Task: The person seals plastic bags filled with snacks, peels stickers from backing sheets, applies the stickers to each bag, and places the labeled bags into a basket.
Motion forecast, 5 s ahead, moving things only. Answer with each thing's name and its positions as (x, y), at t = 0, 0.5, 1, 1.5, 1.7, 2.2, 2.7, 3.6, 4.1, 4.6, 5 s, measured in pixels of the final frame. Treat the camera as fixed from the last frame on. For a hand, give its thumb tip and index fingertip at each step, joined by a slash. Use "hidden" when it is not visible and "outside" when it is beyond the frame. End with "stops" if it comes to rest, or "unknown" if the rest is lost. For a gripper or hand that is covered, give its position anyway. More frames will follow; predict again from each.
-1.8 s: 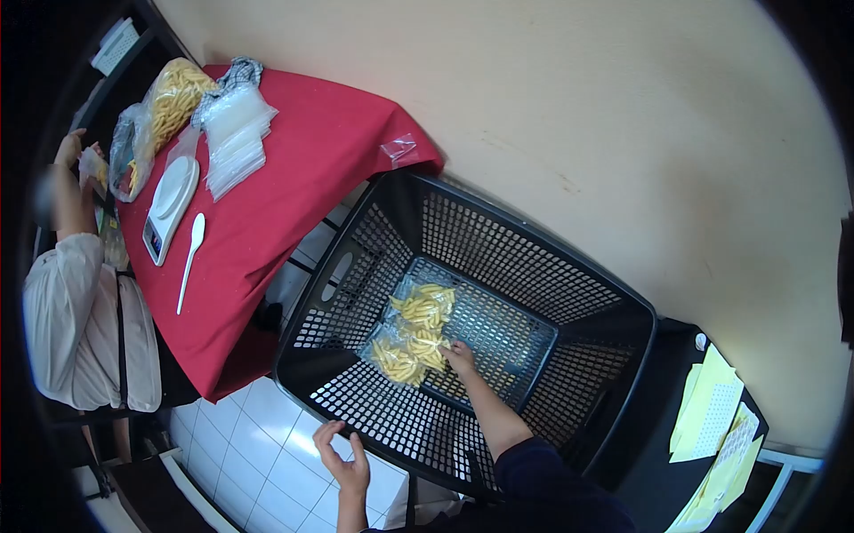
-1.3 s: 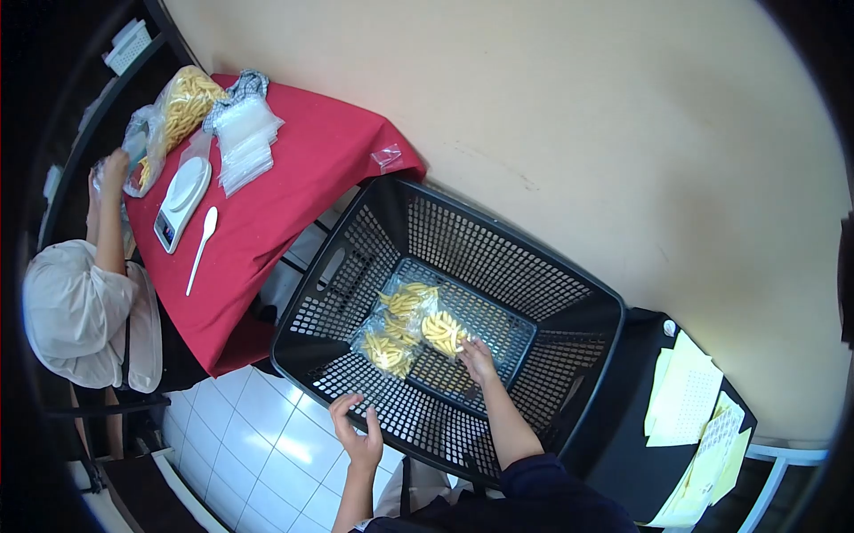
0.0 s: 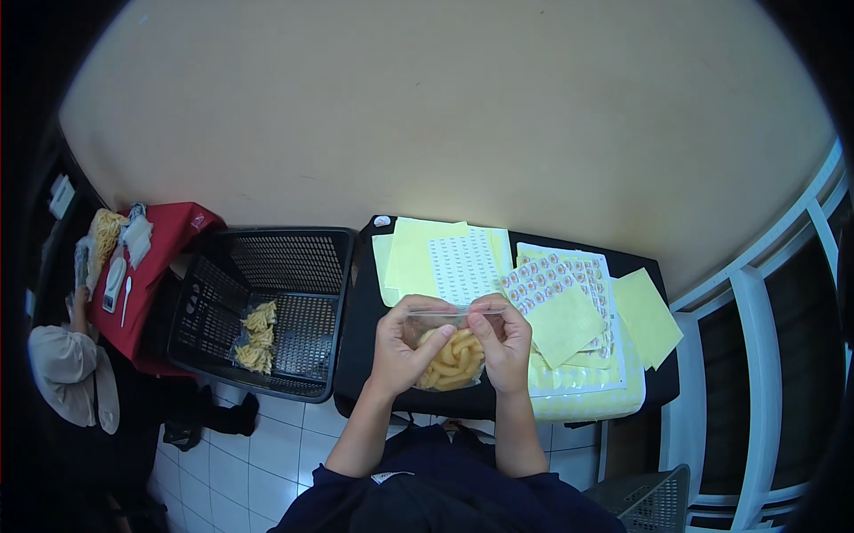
clear zip bag of yellow snacks: (448, 354) (467, 369) (475, 380) (483, 370) (489, 361) (499, 341) (499, 343) (501, 344) (495, 330) (487, 324) (491, 322)
left hand: (451, 324)/(448, 311) (472, 337)/(457, 318) (477, 344)/(459, 320) (487, 334)/(463, 312) (489, 323)/(464, 297) (497, 304)/(472, 275) (498, 304)/(472, 269) (498, 317)/(498, 312) (492, 309)/(492, 304) (488, 301)/(487, 297) (491, 295)/(491, 287)
right hand: (472, 318)/(472, 309) (484, 336)/(487, 328) (490, 345)/(493, 341) (496, 337)/(498, 331) (514, 324)/(514, 316) (531, 304)/(529, 301) (533, 307)/(529, 303) (517, 319)/(520, 320) (508, 311)/(509, 310) (500, 298)/(501, 299) (507, 294)/(509, 294)

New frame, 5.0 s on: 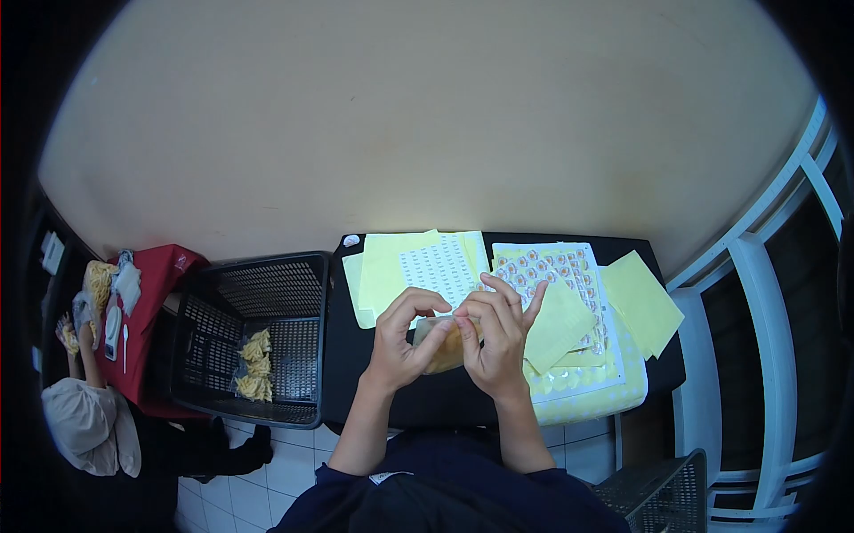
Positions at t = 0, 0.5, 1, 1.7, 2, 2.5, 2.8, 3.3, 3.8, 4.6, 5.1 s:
clear zip bag of yellow snacks: (446, 346) (439, 341) (407, 346) (343, 348) (344, 348) (347, 349) (358, 360) (424, 317) (449, 314) (454, 324) (440, 362)
small white label sticker: hidden hidden hidden hidden hidden (420, 314) (439, 309) (422, 314) (421, 338) (428, 333) (408, 336)
left hand: (443, 318)/(441, 310) (437, 320)/(431, 318) (397, 333)/(406, 326) (348, 308)/(348, 314) (349, 307)/(348, 314) (354, 307)/(359, 319) (356, 311)/(362, 321) (379, 314)/(392, 310) (395, 348)/(419, 329) (409, 351)/(423, 332) (407, 334)/(410, 336)
right hand: (460, 314)/(463, 313) (447, 317)/(451, 317) (418, 329)/(421, 328) (410, 323)/(426, 292) (410, 325)/(419, 308) (417, 326)/(419, 318) (439, 310)/(442, 309) (424, 322)/(431, 318) (418, 347)/(424, 345) (426, 355)/(429, 336) (474, 361)/(475, 356)

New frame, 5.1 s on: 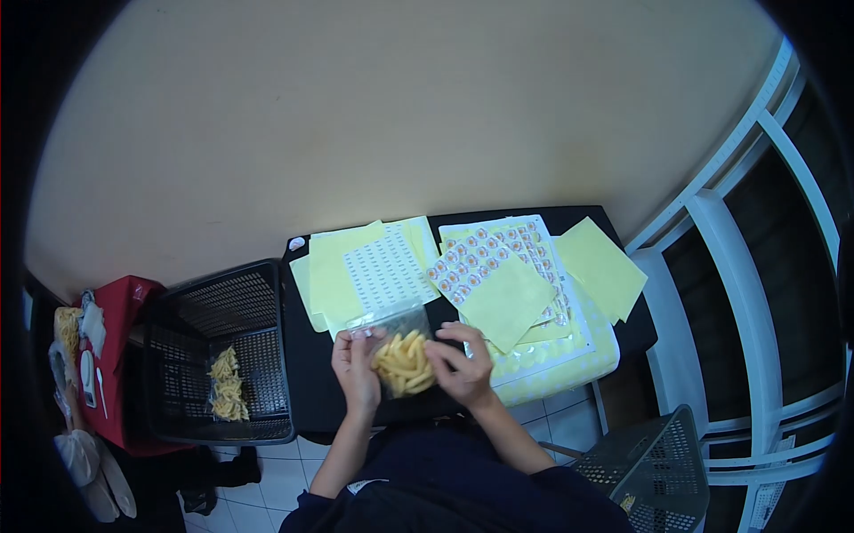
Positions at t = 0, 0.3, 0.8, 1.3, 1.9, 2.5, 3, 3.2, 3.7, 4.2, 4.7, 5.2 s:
clear zip bag of yellow snacks: (398, 357) (398, 360) (415, 319) (422, 317) (434, 319) (439, 328) (402, 351) (400, 353) (395, 375) (402, 345) (418, 352) (424, 352)
small white label sticker: (360, 334) (363, 336) hidden hidden hidden (426, 280) hidden hidden hidden (396, 294) (409, 302) (412, 306)
round logo sticker: hidden hidden (452, 289) (455, 292) (462, 290) (436, 319) (405, 351) (406, 351) (407, 371) (408, 349) (429, 359) (431, 359)
left hand: (359, 333)/(362, 334) (365, 335)/(368, 338) (412, 276)/(426, 280) (416, 277)/(438, 278) (420, 278)/(442, 277) (433, 343)/(434, 307) (402, 365)/(410, 329) (400, 367)/(409, 329) (394, 391)/(412, 353) (400, 370)/(401, 322) (418, 374)/(417, 328) (422, 382)/(422, 334)
right hand: (431, 351)/(432, 346) (492, 308)/(493, 292) (463, 297)/(456, 290) (462, 298)/(463, 297) (467, 302)/(483, 271) (444, 343)/(504, 315) (417, 344)/(425, 339) (417, 351)/(419, 344) (409, 367)/(414, 363) (410, 364)/(428, 362) (429, 367)/(440, 372) (433, 366)/(444, 371)

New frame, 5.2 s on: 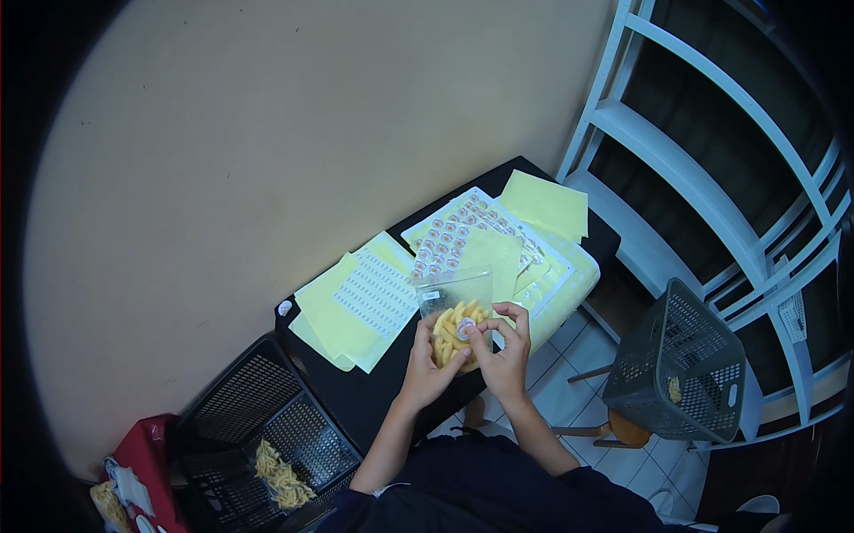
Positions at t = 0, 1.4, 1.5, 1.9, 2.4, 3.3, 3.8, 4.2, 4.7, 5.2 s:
clear zip bag of yellow snacks: (458, 326) (565, 360) (577, 355) (631, 340) (637, 345) hidden hidden hidden hidden hidden
small white label sticker: (430, 296) (554, 320) (565, 316) (620, 307) (623, 317) hidden hidden hidden hidden hidden
round logo sticker: (466, 329) (568, 363) (578, 359) (633, 345) (638, 348) hidden hidden hidden hidden hidden
left hand: (469, 350)/(447, 315) (562, 355)/(557, 344) (578, 355)/(570, 340) (632, 350)/(623, 328) (631, 344)/(621, 333) (518, 448)/(496, 443) (413, 498)/(397, 491) (266, 490)/(268, 485) unknown
right hand: (471, 332)/(481, 332) (570, 374)/(612, 348) (584, 366)/(623, 341) (640, 343)/(663, 319) (648, 352)/(662, 317) (642, 319)/(653, 310) (401, 459)/(380, 439) (378, 467)/(342, 447) unknown

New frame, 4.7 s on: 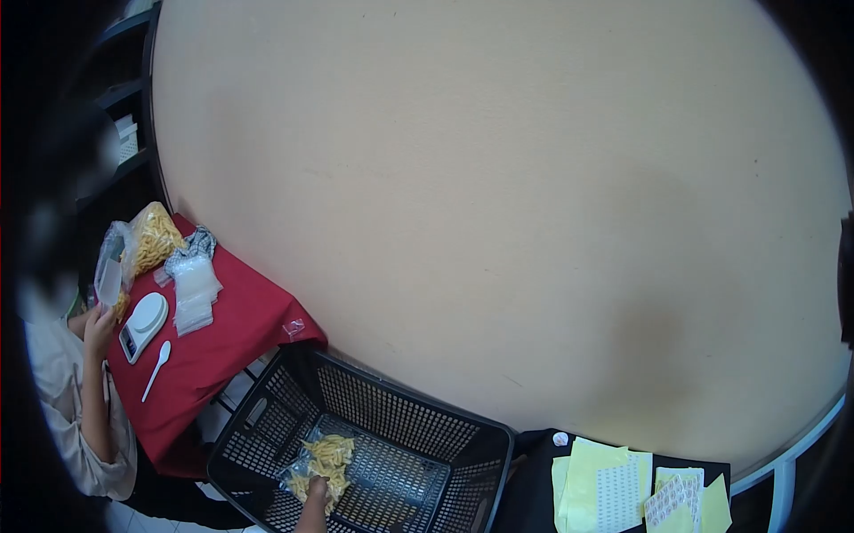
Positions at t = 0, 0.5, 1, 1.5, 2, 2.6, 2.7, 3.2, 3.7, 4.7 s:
clear zip bag of yellow snacks: hidden (308, 485) (457, 475) outside outside outside outside outside stops

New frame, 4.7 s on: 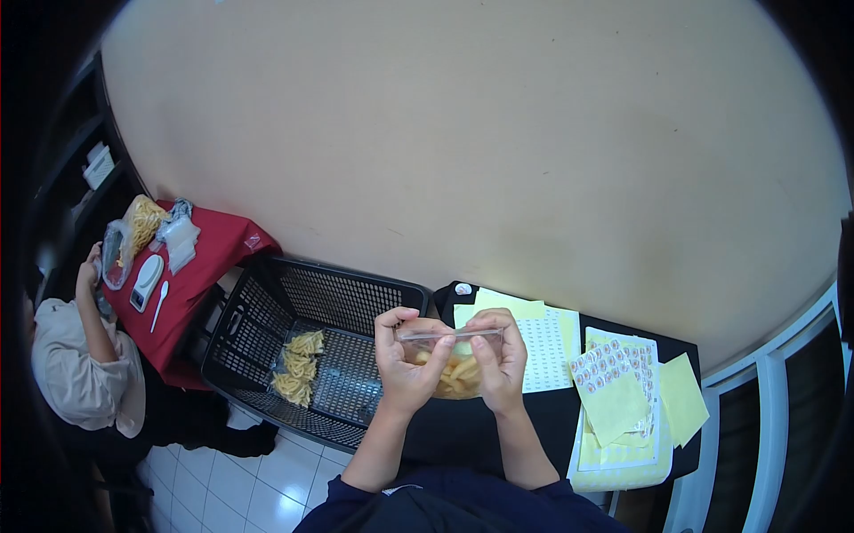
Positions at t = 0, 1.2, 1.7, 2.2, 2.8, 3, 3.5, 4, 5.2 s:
clear zip bag of yellow snacks: (455, 369) (452, 383) (456, 375) (457, 377) (453, 378) (458, 381) (464, 407) (476, 435) (472, 395)
left hand: (450, 338)/(415, 313) (441, 356)/(401, 327) (428, 351)/(393, 323) (449, 359)/(411, 313) (446, 359)/(414, 321) (458, 367)/(421, 322) (455, 392)/(439, 348) (475, 433)/(479, 412) (467, 373)/(492, 375)
right hand: (472, 333)/(475, 332) (468, 350)/(467, 347) (483, 350)/(491, 335) (472, 354)/(475, 353) (466, 359)/(470, 358) (474, 365)/(476, 365) (476, 396)/(477, 394) (522, 406)/(527, 392) (515, 386)/(524, 382)

